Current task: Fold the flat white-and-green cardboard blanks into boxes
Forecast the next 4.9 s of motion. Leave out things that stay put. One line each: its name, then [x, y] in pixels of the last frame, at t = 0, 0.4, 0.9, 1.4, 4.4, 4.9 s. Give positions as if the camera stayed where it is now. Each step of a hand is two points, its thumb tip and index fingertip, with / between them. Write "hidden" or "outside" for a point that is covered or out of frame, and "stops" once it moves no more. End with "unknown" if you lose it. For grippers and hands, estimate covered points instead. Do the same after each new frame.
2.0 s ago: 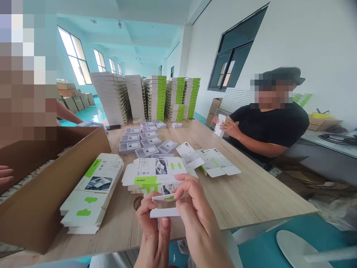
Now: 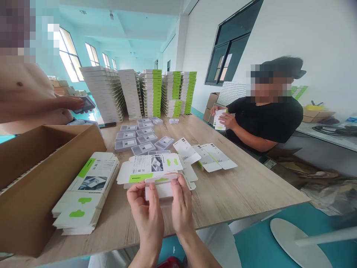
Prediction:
white-and-green cardboard box: [161, 189] [160, 188] [158, 192] [164, 218] hidden hidden
white-and-green cardboard box blank: [150, 167] [150, 167] [150, 167] [150, 167] hidden [171, 226]
left hand: [152, 183]/[144, 186] [155, 181]/[151, 180] [151, 184]/[152, 184] [140, 181]/[146, 180] unknown
right hand: [173, 177]/[165, 178] [171, 181]/[164, 175] [173, 181]/[164, 181] [178, 193]/[175, 175] [198, 194]/[195, 181] [182, 199]/[190, 195]

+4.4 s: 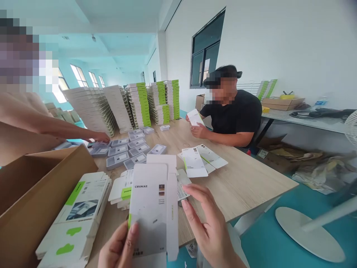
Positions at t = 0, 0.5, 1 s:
white-and-green cardboard box blank: hidden [164, 241] [169, 258]
right hand: [187, 201]/[181, 188] [175, 210]/[180, 204] [175, 255]/[170, 225]

